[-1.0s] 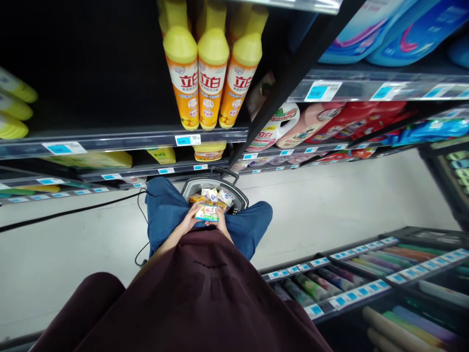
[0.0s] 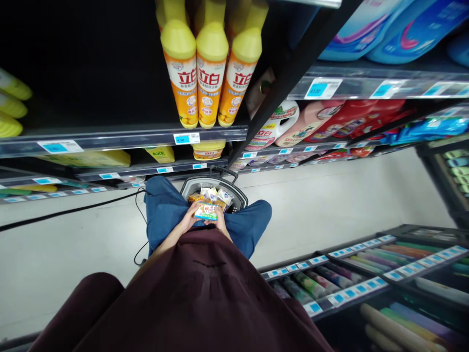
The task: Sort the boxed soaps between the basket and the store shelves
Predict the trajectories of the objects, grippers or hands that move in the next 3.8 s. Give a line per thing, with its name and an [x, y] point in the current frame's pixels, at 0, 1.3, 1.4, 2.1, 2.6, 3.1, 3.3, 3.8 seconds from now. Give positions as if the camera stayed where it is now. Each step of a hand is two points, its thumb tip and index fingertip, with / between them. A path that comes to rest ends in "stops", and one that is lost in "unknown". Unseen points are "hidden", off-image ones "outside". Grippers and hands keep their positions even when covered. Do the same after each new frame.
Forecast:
orange soap pack with green and blue trim: [207, 212] [207, 212] [206, 211] [208, 211] [208, 212] [206, 213] [208, 212] [218, 212]
left hand: [200, 206]/[203, 200] [206, 220]/[203, 199] [207, 222]/[203, 199] [207, 221]/[201, 198] [207, 221]/[202, 205] [208, 222]/[205, 206] [208, 221]/[207, 201] [209, 218]/[207, 199]
right hand: [214, 206]/[212, 207] [215, 206]/[214, 206] [215, 207]/[217, 206] [216, 206]/[218, 208] [218, 205]/[213, 207] [216, 207]/[210, 208] [216, 211]/[206, 207] [230, 205]/[212, 203]

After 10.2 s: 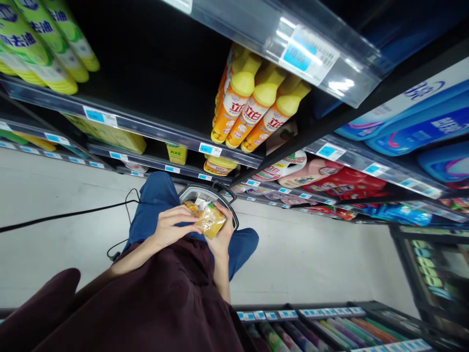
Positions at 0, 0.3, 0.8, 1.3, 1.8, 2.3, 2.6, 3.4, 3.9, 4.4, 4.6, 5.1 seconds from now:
orange soap pack with green and blue trim: [211, 221] [219, 218] [215, 214] [205, 221] [207, 218] [206, 213] [199, 206] [191, 209] [179, 205] [178, 205] [178, 204] [183, 208]
left hand: [203, 231]/[201, 222] [205, 222]/[209, 218] [204, 215]/[206, 212] [204, 211]/[205, 201] [207, 222]/[208, 197] [203, 234]/[208, 198] [195, 221]/[196, 193] [179, 205]/[184, 187] [167, 192]/[171, 187] [165, 190]/[169, 188] [167, 193]/[170, 188] [179, 212]/[179, 190]
right hand: [200, 224]/[216, 208] [203, 220]/[220, 208] [199, 219]/[214, 207] [204, 217]/[207, 207] [209, 214]/[209, 206] [210, 213]/[210, 206] [212, 210]/[206, 208] [203, 210]/[206, 203] [192, 209]/[192, 205] [189, 209]/[190, 206] [189, 210]/[190, 205] [185, 212]/[191, 204]

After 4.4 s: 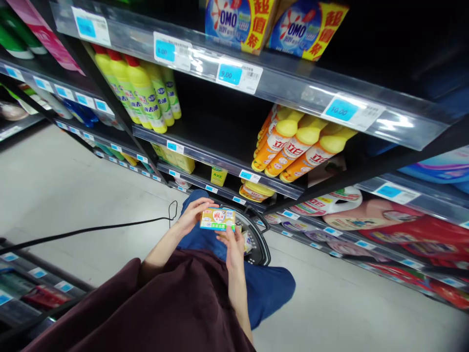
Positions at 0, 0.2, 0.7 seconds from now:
left hand: [211, 204]/[213, 203] [211, 207]/[213, 203] [218, 225]/[221, 206]

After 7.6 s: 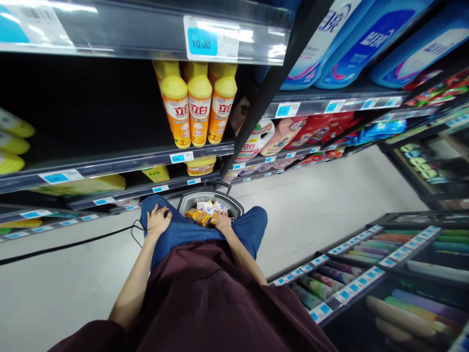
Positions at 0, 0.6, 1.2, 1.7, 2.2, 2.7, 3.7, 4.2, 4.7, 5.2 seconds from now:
yellow and blue OMO soap pack: [215, 218] [218, 217] [218, 217] [213, 227] [208, 232] stops
left hand: [169, 212]/[170, 210] [170, 216]/[172, 213] [184, 218]/[185, 218] [199, 221]/[205, 223] [205, 225]/[204, 220] [206, 224]/[205, 219] [205, 224]/[204, 220] [206, 225]/[205, 220] [208, 231]/[204, 219] [208, 230]/[205, 219]
right hand: [215, 225]/[217, 213] [215, 224]/[221, 214] [228, 215]/[224, 213] [218, 222]/[211, 221] [206, 228]/[207, 220] [207, 226]/[207, 220] [207, 225]/[207, 220] [210, 222]/[207, 220] [215, 219]/[208, 220] [214, 219]/[208, 219]

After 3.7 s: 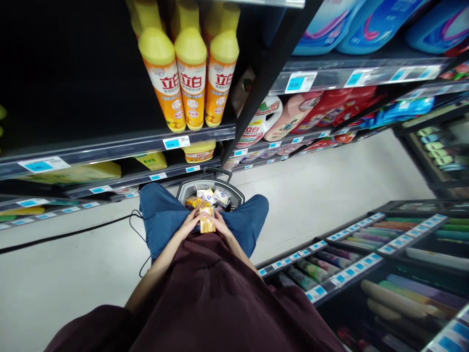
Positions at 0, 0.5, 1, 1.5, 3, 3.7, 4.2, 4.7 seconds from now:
yellow and blue OMO soap pack: [207, 219] [207, 220] [208, 220] [208, 220] [199, 215] [202, 214] [207, 213] [207, 213]
right hand: [206, 214]/[206, 209] [209, 211]/[206, 208] [214, 208]/[207, 208] [213, 208]/[207, 208] [204, 224]/[206, 208] [206, 220]/[211, 208] [211, 211]/[215, 205] [211, 211]/[214, 205]

